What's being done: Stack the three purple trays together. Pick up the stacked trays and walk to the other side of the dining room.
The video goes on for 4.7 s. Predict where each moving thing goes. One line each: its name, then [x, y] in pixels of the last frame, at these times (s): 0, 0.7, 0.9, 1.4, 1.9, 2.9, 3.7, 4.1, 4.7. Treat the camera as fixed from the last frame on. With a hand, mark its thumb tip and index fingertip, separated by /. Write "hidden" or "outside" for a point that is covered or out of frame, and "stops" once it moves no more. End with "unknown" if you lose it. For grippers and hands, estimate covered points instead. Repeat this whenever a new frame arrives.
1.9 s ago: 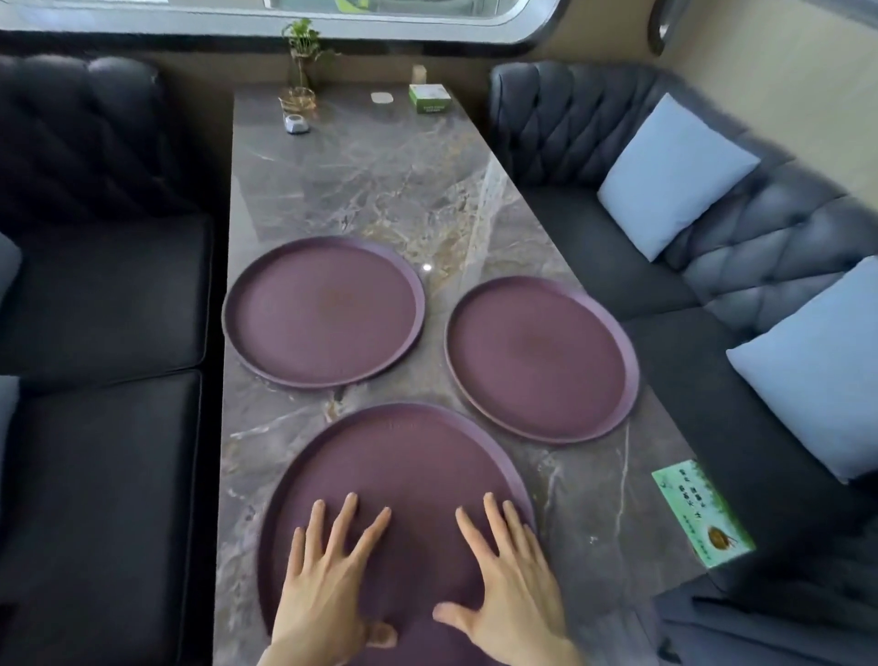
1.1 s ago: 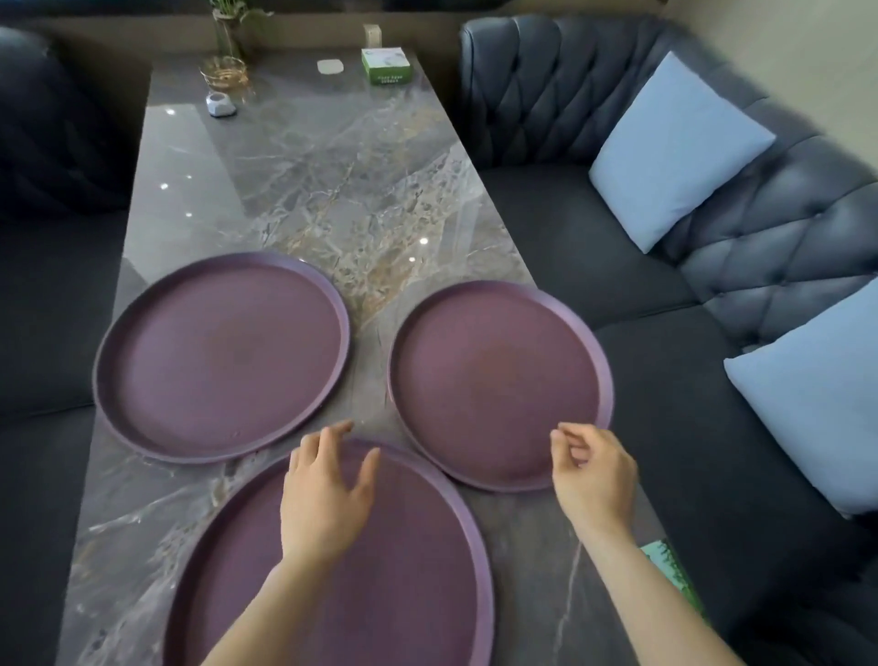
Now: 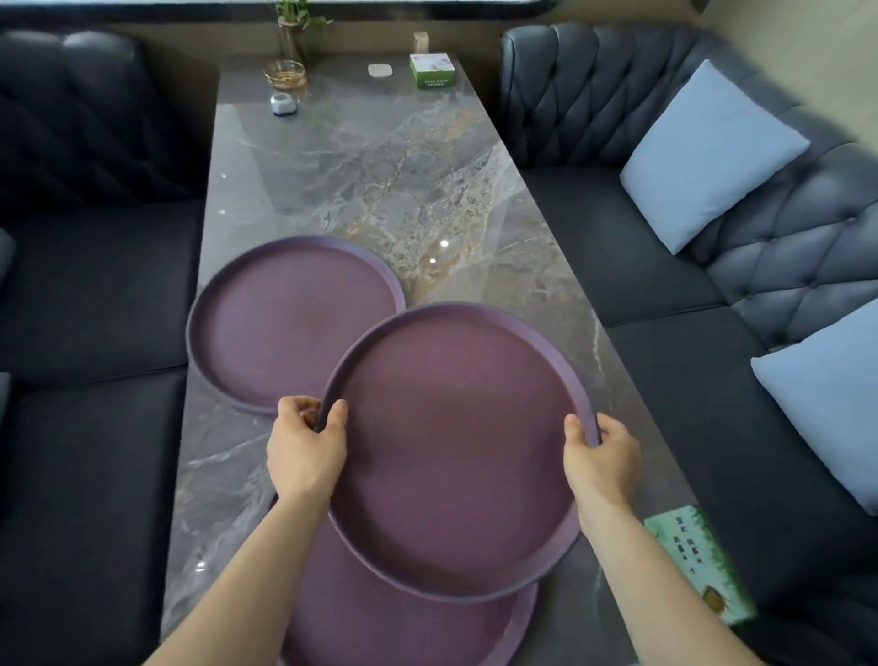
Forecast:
round purple tray: [457, 450] [419, 540] [419, 539] [422, 536] [435, 508] [435, 508] hidden hidden hidden
round purple tray: [292, 320] [292, 320] [292, 320] [292, 320] [292, 320] [309, 328] [384, 539] [400, 567] [398, 544]
left hand: [337, 400]/[316, 408] [280, 537]/[257, 518] [282, 546]/[259, 519] [323, 579]/[264, 532] [221, 404]/[194, 403] [215, 313]/[177, 326] [277, 515]/[245, 494] [301, 560]/[254, 521] [310, 555]/[260, 506]
right hand: [571, 414]/[589, 419] [498, 542]/[544, 519] [509, 553]/[543, 523] [502, 565]/[535, 523] [417, 429]/[444, 403] [385, 284]/[418, 271] [512, 518]/[529, 512] [521, 563]/[555, 539] [533, 559]/[544, 521]

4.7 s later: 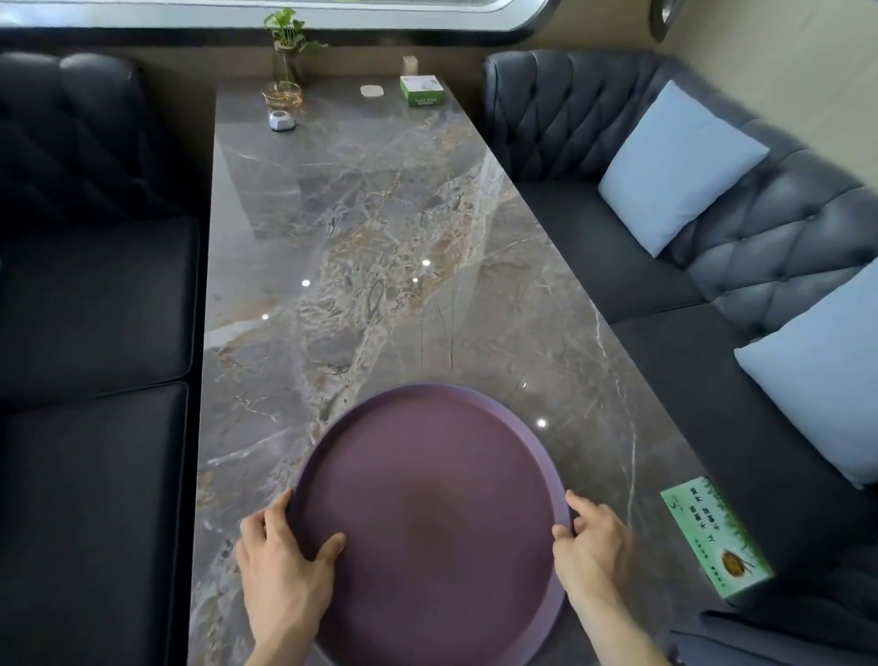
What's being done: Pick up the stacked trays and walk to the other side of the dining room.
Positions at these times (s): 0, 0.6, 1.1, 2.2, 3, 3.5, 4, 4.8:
round purple tray: [428, 529] [432, 519] [378, 406] outside outside hidden hidden hidden
left hand: [342, 544]/[288, 498] [333, 508]/[293, 501] [232, 397]/[172, 361] outside outside unknown
right hand: [562, 534]/[568, 497] [542, 518]/[574, 508] [514, 346]/[564, 328] outside unknown

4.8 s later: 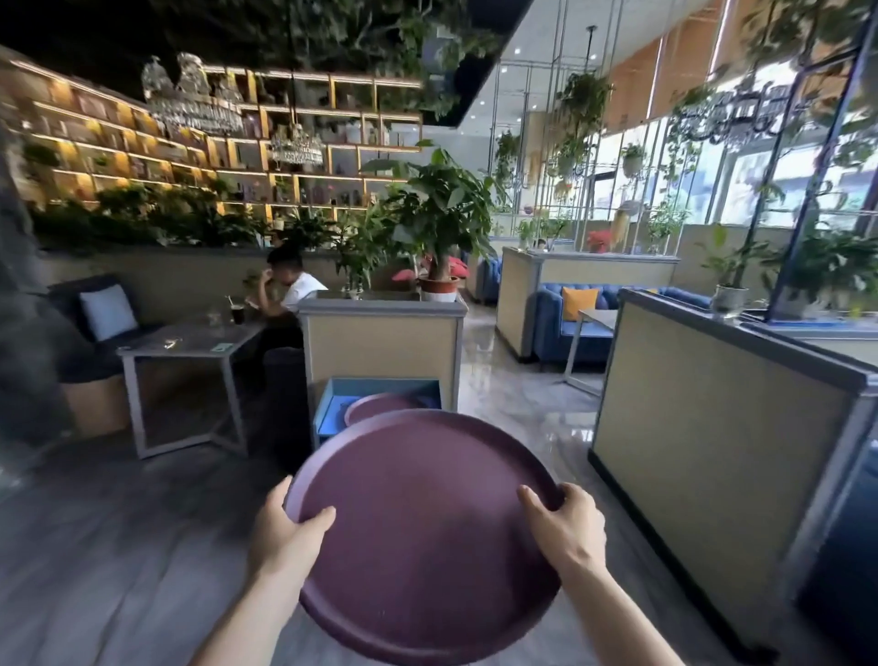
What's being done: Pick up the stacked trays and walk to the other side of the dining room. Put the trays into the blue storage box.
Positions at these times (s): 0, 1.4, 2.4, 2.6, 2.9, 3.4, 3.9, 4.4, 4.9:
round purple tray: [425, 536] [354, 395] [381, 384] [382, 396] [385, 406] stops
left hand: [333, 509]/[293, 480] [309, 383]/[290, 372] [352, 385]/[339, 375] [354, 394]/[343, 387] [360, 408]/[348, 402] stops
right hand: [523, 487]/[541, 504] [397, 376]/[422, 378] [416, 380]/[427, 382] [418, 394]/[427, 394] [422, 403]/[429, 403] [429, 408]/[429, 406] stops

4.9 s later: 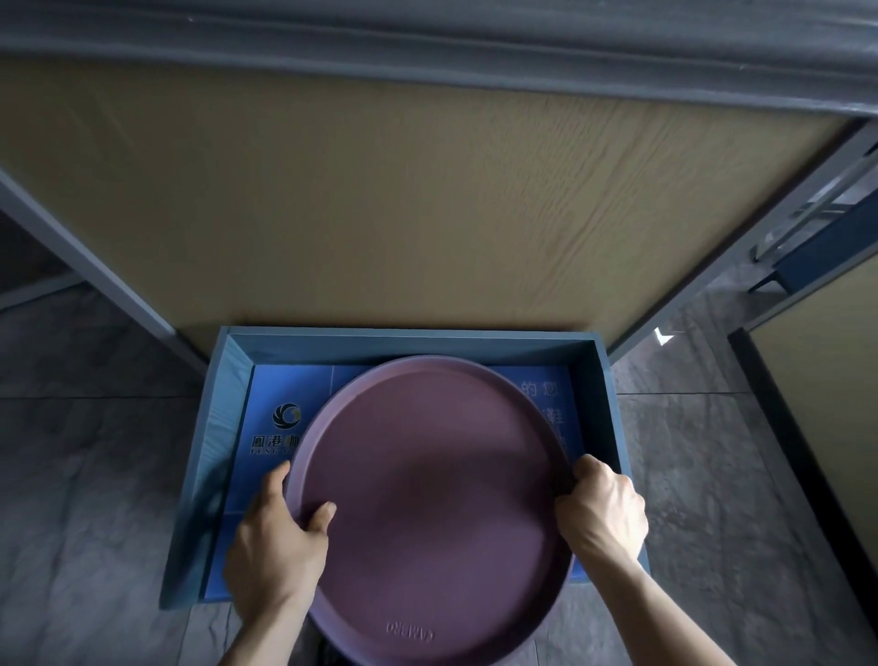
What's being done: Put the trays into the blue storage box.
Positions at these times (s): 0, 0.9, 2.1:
left hand: [337, 510]/[288, 468] [297, 455]/[297, 450] [307, 463]/[278, 450]
right hand: [581, 502]/[576, 491] [582, 502]/[571, 484] [546, 495]/[542, 469]

